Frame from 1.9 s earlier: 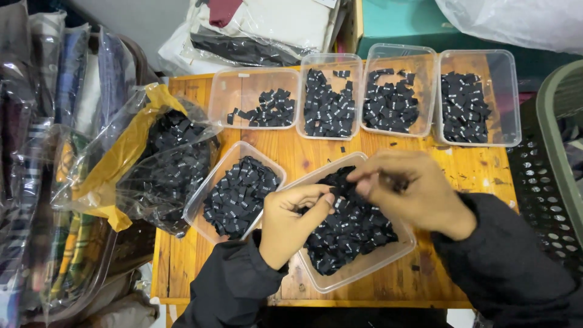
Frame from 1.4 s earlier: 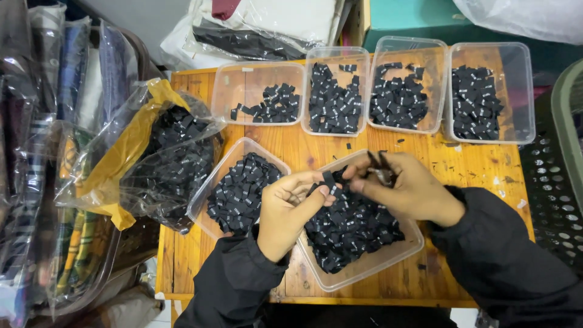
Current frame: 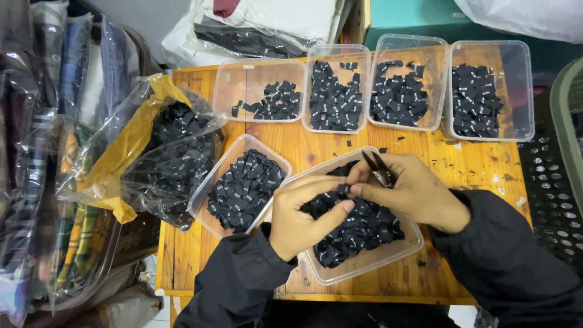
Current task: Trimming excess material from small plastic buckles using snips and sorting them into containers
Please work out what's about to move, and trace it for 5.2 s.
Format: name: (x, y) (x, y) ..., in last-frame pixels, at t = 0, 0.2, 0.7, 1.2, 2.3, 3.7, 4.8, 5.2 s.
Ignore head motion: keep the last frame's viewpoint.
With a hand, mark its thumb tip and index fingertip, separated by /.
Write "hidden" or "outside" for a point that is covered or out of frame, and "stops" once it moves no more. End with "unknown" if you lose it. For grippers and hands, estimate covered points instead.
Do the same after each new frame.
black thread snips: (380, 170) (376, 177) (375, 179) (388, 162) (356, 193) (368, 185) (356, 189) (356, 190)
small black size tag: (343, 189) (346, 190) (345, 191) (339, 187) (344, 193) (346, 189) (333, 174) (334, 174)
left hand: (352, 202)/(346, 186) (344, 191)/(344, 189) (343, 188)/(347, 194) (339, 190)/(339, 186) (348, 199)/(349, 195) (346, 195)/(343, 192) (328, 181)/(326, 182) (331, 181)/(326, 181)
right hand: (351, 189)/(347, 181) (347, 194)/(343, 184) (347, 200)/(346, 191) (366, 167)/(359, 174) (356, 172)/(375, 212) (341, 198)/(351, 206) (357, 172)/(344, 200) (355, 172)/(347, 202)

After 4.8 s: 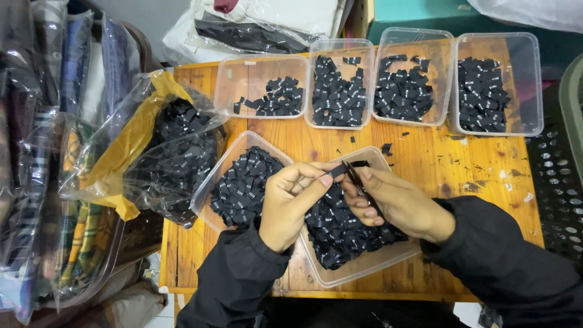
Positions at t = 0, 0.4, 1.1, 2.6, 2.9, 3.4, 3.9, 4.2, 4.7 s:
black thread snips: (360, 186) (360, 186) (357, 183) (357, 183) (357, 183) (370, 170) (382, 163) (451, 121) (518, 74)
small black size tag: (337, 170) (338, 171) (338, 172) (339, 174) (339, 176) (341, 176) (351, 173) hidden hidden
left hand: (331, 177)/(330, 178) (334, 178)/(330, 178) (333, 179)/(331, 181) (334, 182)/(331, 183) (335, 182)/(332, 184) (333, 181)/(334, 181) (347, 192)/(349, 192) (351, 233)/(351, 208) (366, 196)/(367, 197)
right hand: (361, 169)/(347, 197) (359, 169)/(351, 199) (359, 169)/(355, 200) (358, 168)/(358, 200) (358, 168)/(357, 201) (375, 154)/(353, 182) (361, 168)/(355, 170) (417, 122)/(415, 121) (493, 76)/(509, 82)

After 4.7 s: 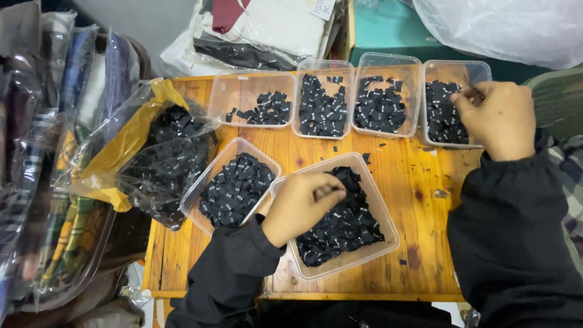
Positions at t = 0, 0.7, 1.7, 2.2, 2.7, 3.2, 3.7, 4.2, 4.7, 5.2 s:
black thread snips: (473, 94) (367, 183) (353, 203) (366, 180) (366, 184) (361, 194) (360, 183) (360, 185) (361, 200) (351, 205)
left hand: (344, 195)/(346, 196) (317, 211)/(317, 198) (306, 212)/(318, 198) (350, 256)/(344, 220) (330, 231)/(331, 224) (324, 219)/(321, 222) (337, 236)/(336, 225) (344, 245)/(344, 248) (332, 226)/(333, 219) (334, 228)/(337, 222)
right hand: (453, 95)/(467, 101) (342, 192)/(338, 195) (334, 208)/(334, 216) (347, 181)/(339, 179) (341, 190)/(336, 186) (334, 206)/(334, 204) (339, 186)/(337, 188) (339, 191)/(337, 191) (335, 205)/(336, 210) (332, 210)/(335, 215)

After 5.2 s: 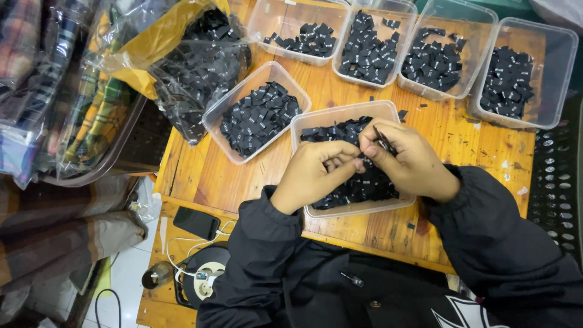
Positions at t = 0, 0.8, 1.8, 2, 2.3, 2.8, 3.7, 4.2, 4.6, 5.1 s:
black thread snips: (384, 143) (391, 141) (367, 149) (367, 149) (366, 149) (364, 147) (363, 148) (363, 148) (372, 140) (370, 149)
small black size tag: (362, 158) (360, 150) (359, 147) (360, 147) (358, 147) (355, 148) (355, 149) (355, 149) (355, 144) (355, 143)
left hand: (360, 164)/(364, 158) (356, 151)/(353, 143) (360, 152)/(356, 144) (360, 153)/(356, 145) (359, 154)/(355, 147) (352, 149)/(356, 145) (351, 151)/(357, 150) (350, 150)/(356, 149) (351, 149)/(354, 140) (353, 150)/(354, 140)
right hand: (363, 144)/(364, 151) (401, 120)/(364, 149) (365, 130)/(369, 169) (367, 130)/(371, 170) (367, 130)/(375, 171) (369, 130)/(377, 171) (365, 131)/(379, 172) (365, 131)/(381, 172) (371, 133)/(361, 158) (375, 125)/(357, 167)

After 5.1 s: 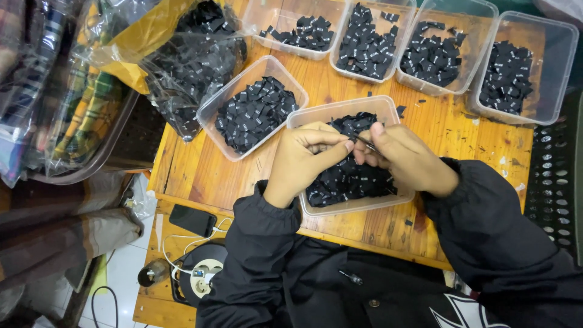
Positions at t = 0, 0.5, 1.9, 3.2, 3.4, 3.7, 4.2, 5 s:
black thread snips: (368, 145) (362, 143) (374, 141) (375, 129) (377, 127) (374, 132) (369, 132) (368, 132)
small black size tag: (353, 139) (354, 141) (358, 141) (355, 118) (364, 117) (359, 121) stops
left hand: (351, 147)/(351, 136) (351, 146)/(352, 138) (353, 143)/(353, 133) (347, 122)/(347, 115) (361, 118)/(362, 111) (360, 124)/(362, 117) stops
right hand: (373, 121)/(355, 164) (362, 121)/(370, 165) (349, 153)/(350, 150) (385, 116)/(360, 135) (388, 113)/(362, 135) (379, 116)/(360, 143) (376, 118)/(359, 143) (372, 118)/(358, 146)

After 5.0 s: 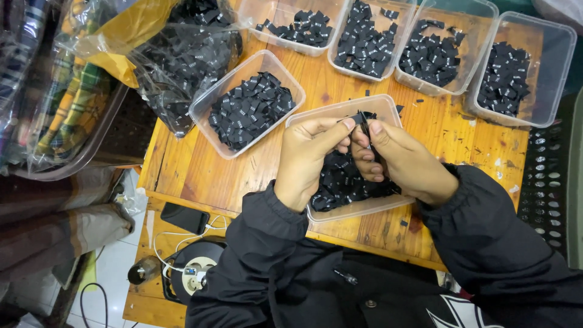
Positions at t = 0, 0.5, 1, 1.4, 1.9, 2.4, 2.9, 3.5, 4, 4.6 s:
black thread snips: (366, 132) (366, 130) (365, 130) (365, 130) (391, 118) (390, 119) (387, 121) (385, 116) (379, 118) (391, 124)
small black size tag: (356, 119) (355, 119) (355, 119) (356, 120) (361, 130) (356, 127) (357, 126) (361, 120) (357, 120) (359, 134)
left hand: (358, 119)/(356, 115) (355, 119)/(353, 117) (352, 120)/(351, 119) (353, 121)/(351, 120) (360, 128)/(358, 122) (345, 116)/(348, 119) (344, 116)/(351, 119) (332, 108)/(339, 116) (361, 128)/(354, 120) (358, 140)/(354, 136)
right hand: (371, 118)/(356, 146) (372, 118)/(359, 148) (371, 119)/(360, 150) (370, 119)/(361, 150) (372, 121)/(366, 128) (367, 129)/(368, 127) (367, 130)/(367, 130) (367, 127)/(368, 125) (363, 129)/(360, 124) (361, 136)/(359, 132)

